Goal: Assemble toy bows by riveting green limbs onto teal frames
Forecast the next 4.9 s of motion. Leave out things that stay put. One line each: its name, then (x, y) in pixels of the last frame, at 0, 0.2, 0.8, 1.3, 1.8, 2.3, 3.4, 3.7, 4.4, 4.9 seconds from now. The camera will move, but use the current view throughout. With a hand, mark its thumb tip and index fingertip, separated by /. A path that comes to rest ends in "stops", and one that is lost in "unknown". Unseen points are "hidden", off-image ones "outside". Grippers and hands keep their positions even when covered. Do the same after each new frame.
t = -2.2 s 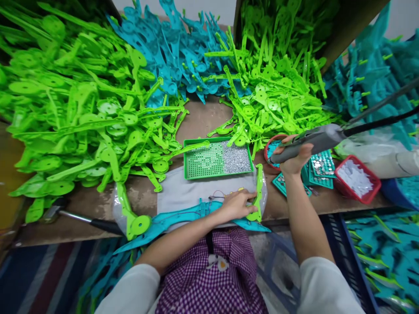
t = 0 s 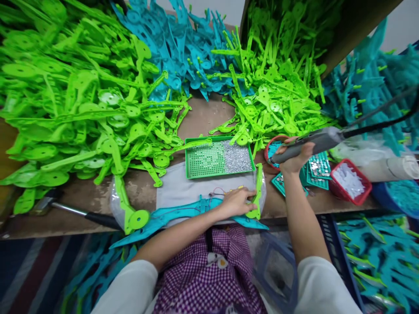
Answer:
gray electric screwdriver: (290, 142) (302, 144) (311, 141) (238, 124) (238, 125) (321, 186) (320, 190) (325, 197) (329, 195) (330, 200)
left hand: (257, 208)/(257, 193) (257, 208)/(257, 194) (257, 208)/(257, 193) (255, 209)/(253, 200) (255, 209)/(253, 200) (256, 208)/(256, 198) (257, 207)/(257, 196) (258, 205)/(257, 192) (256, 199)/(260, 196) (256, 199)/(260, 196)

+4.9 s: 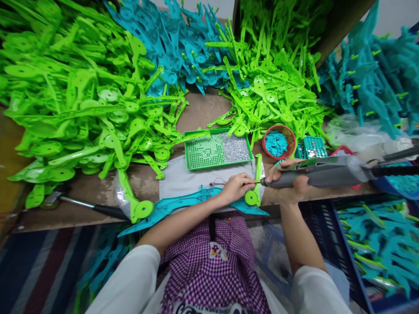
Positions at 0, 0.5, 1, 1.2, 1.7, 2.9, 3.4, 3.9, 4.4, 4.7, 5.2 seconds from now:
gray electric screwdriver: (321, 174) (316, 172) (311, 167) (306, 165) (313, 158) (240, 114) (249, 110) (315, 192) (302, 196) (299, 191) (274, 149)
left hand: (255, 186)/(259, 184) (256, 189)/(257, 182) (255, 193)/(255, 191) (256, 193)/(253, 190) (256, 194)/(251, 193) (248, 190)/(248, 187) (251, 190)/(248, 189) (256, 190)/(250, 189) (257, 190)/(250, 189) (257, 190)/(250, 190) (215, 185)/(217, 183)
right hand: (303, 177)/(278, 172) (302, 175)/(284, 167) (297, 168)/(285, 162) (292, 166)/(282, 164) (295, 153)/(274, 144) (225, 113)/(222, 118) (233, 108)/(228, 106) (298, 198)/(282, 184) (285, 199)/(276, 190) (282, 194)/(274, 187) (250, 172)/(256, 169)

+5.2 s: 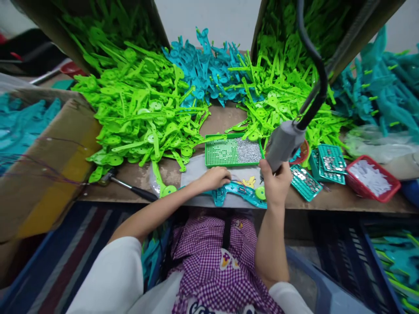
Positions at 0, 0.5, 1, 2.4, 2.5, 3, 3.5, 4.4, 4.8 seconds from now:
gray electric screwdriver: (283, 147) (247, 87) stops
left hand: (228, 180)/(230, 180) (213, 202)/(213, 198) (229, 192)/(232, 188) (247, 188)/(246, 189) (244, 185)/(244, 186) (244, 187)/(246, 185) (247, 185)/(251, 183) (237, 183)/(239, 184) (236, 190)/(238, 185)
right hand: (260, 162)/(266, 162) (226, 208)/(228, 199) (232, 205)/(230, 197) (225, 215)/(223, 212) (225, 220)/(222, 216) (236, 208)/(234, 203) (236, 208)/(234, 205) (235, 209)/(228, 201) (235, 211)/(228, 203)

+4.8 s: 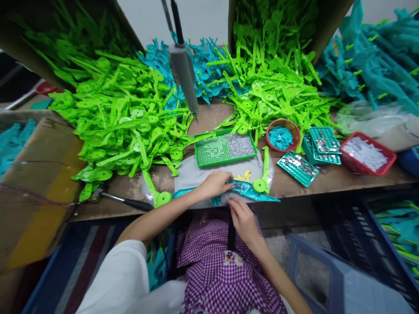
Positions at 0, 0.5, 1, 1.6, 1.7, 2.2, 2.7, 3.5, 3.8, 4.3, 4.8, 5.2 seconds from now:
left hand: (232, 187)/(233, 182) (232, 175)/(233, 175) (236, 183)/(236, 171) (241, 187)/(247, 171) (236, 181)/(241, 171) (232, 171)/(230, 175) (234, 171)/(238, 164) (217, 180)/(218, 178) (215, 182)/(219, 178) (215, 188)/(216, 187) (219, 186)/(221, 188) (221, 181)/(219, 183)
right hand: (233, 209)/(225, 202) (233, 203)/(226, 196) (219, 208)/(211, 200) (222, 210)/(215, 203) (224, 211)/(217, 202) (225, 213)/(216, 203) (224, 209)/(217, 200) (219, 212)/(216, 207) (222, 195)/(218, 191) (218, 171)/(213, 175) (210, 173)/(203, 174) (218, 196)/(219, 191)

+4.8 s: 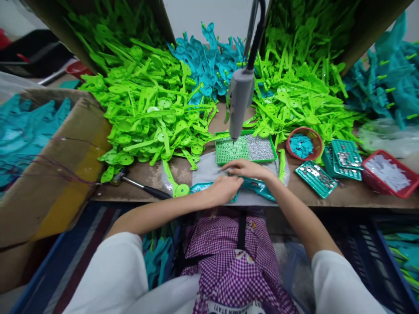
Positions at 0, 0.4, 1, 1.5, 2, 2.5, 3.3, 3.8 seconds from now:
right hand: (231, 171)/(223, 171) (238, 194)/(238, 189) (243, 174)/(246, 176) (247, 180)/(240, 173) (241, 180)/(238, 179) (240, 178)/(238, 180) stops

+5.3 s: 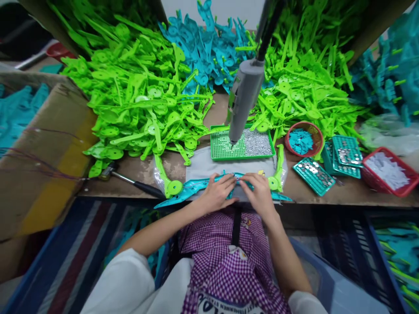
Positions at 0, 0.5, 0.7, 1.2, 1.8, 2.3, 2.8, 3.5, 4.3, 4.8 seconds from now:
right hand: (246, 182)/(242, 180) (259, 184)/(256, 180) (256, 183)/(254, 182) (253, 178)/(253, 183) (256, 178)/(255, 180) (257, 178)/(254, 177) (256, 189)/(253, 181) (259, 188)/(257, 178) (244, 187)/(239, 179) (279, 161)/(274, 153)

